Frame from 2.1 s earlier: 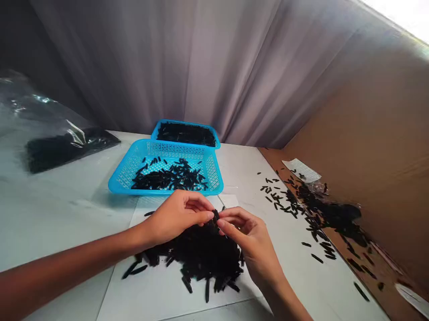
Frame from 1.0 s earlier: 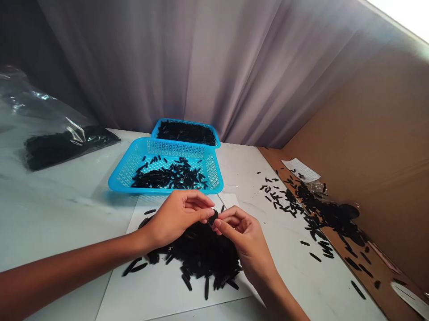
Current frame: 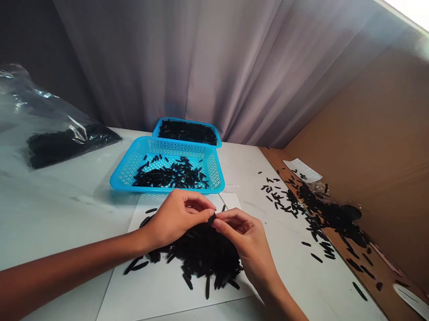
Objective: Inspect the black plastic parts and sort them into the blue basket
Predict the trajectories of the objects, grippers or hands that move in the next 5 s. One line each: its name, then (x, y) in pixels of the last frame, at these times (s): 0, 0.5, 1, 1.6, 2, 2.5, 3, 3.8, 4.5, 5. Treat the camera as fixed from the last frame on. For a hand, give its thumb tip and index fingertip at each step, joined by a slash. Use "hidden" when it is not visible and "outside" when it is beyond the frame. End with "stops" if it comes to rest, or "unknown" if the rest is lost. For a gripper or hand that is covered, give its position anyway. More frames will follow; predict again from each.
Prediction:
small bunch of black plastic parts: (212, 219) (215, 217) (220, 227) (220, 221) (219, 217) (219, 218) hidden hidden hidden hidden
left hand: (216, 212)/(216, 212) (215, 210)/(216, 211) (206, 252)/(224, 250) (219, 232)/(221, 212) (221, 221)/(221, 216) (219, 220)/(221, 212) (195, 183)/(201, 173) (217, 222)/(217, 221) (215, 210)/(216, 211) (216, 212)/(217, 213)
right hand: (213, 222)/(214, 219) (221, 212)/(214, 210) (221, 223)/(219, 223) (222, 216)/(220, 213) (223, 215)/(221, 214) (225, 214)/(221, 215) (203, 237)/(200, 231) (224, 211)/(222, 210) (223, 212)/(217, 206) (221, 211)/(216, 212)

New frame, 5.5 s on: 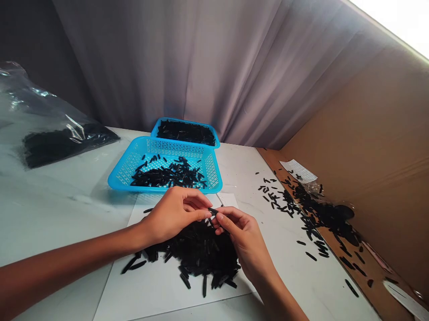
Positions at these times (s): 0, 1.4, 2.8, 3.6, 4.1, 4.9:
left hand: (212, 212)/(213, 210) (213, 211)/(213, 212) (215, 215)/(218, 202) (214, 220)/(218, 217) (214, 211)/(212, 211) (213, 208)/(210, 206)
right hand: (217, 213)/(212, 214) (211, 216)/(209, 218) (214, 219)/(215, 224) (206, 223)/(208, 232) (207, 219)/(206, 219) (216, 214)/(212, 207)

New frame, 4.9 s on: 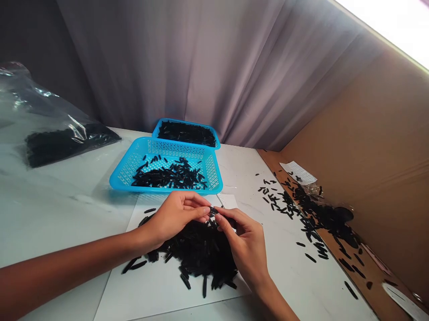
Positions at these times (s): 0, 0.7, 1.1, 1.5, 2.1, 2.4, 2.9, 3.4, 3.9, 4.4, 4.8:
small bunch of black plastic parts: (213, 212) (215, 211) (215, 212) (215, 213) (222, 227) (223, 227) (224, 224) (214, 224) (221, 228) (224, 227) (220, 223)
left hand: (214, 209)/(211, 207) (214, 212)/(215, 210) (214, 211)/(215, 207) (213, 211)/(215, 208) (202, 247)/(223, 244) (200, 246)/(222, 240) (197, 198)/(212, 194) (211, 221)/(218, 220) (211, 217)/(220, 216) (202, 196)/(210, 186) (212, 218)/(221, 209)
right hand: (217, 215)/(212, 208) (219, 214)/(214, 208) (219, 211)/(215, 208) (218, 212)/(214, 210) (222, 214)/(215, 219) (224, 215)/(217, 223) (227, 210)/(215, 208) (218, 223)/(209, 200) (217, 216)/(212, 214) (220, 212)/(212, 208) (220, 225)/(214, 197)

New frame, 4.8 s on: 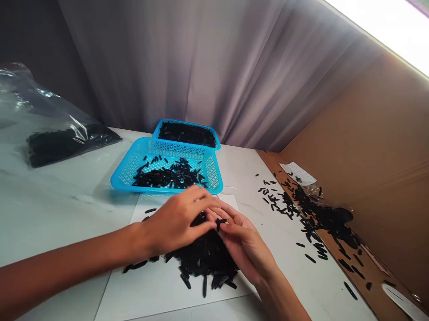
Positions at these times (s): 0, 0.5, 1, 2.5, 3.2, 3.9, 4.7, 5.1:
left hand: (212, 218)/(221, 209) (209, 215)/(210, 218) (212, 216)/(216, 215) (215, 237)/(221, 233) (214, 214)/(219, 215) (203, 193)/(208, 191) (214, 214)/(219, 214) (211, 208)/(214, 207)
right hand: (221, 224)/(214, 197) (215, 220)/(210, 205) (218, 215)/(217, 212) (237, 204)/(210, 200) (219, 217)/(219, 211) (220, 216)/(220, 207) (222, 217)/(225, 210) (221, 216)/(222, 209)

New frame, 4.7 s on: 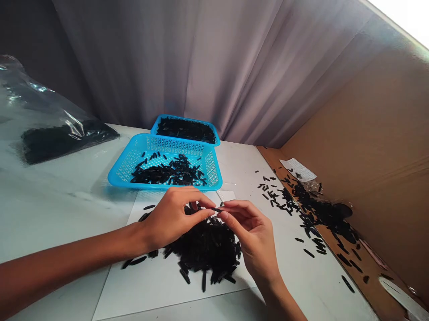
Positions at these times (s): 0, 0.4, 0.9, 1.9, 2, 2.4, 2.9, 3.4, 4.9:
left hand: (213, 210)/(218, 210) (210, 204)/(213, 204) (206, 217)/(211, 215) (212, 207)/(216, 209) (213, 208)/(217, 211) (196, 179)/(200, 167) (212, 216)/(212, 218) (210, 208)/(214, 210) (210, 214)/(216, 215)
right hand: (221, 213)/(224, 206) (220, 212)/(221, 205) (213, 218)/(207, 218) (219, 214)/(220, 211) (219, 212)/(219, 212) (208, 231)/(204, 225) (215, 215)/(214, 215) (217, 214)/(216, 212) (219, 210)/(221, 210)

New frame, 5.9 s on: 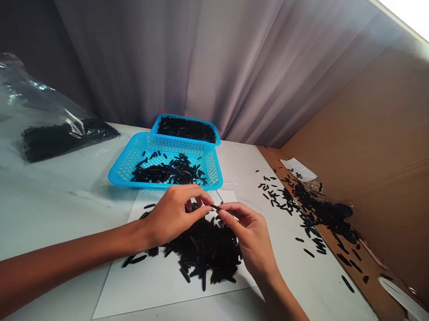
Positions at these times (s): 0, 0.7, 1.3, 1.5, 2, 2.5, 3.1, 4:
left hand: (210, 206)/(213, 207) (211, 207)/(215, 208) (211, 206)/(216, 190) (215, 231)/(217, 216) (209, 207)/(213, 203) (210, 207)/(216, 208) (211, 208)/(215, 201) (201, 184)/(204, 170)

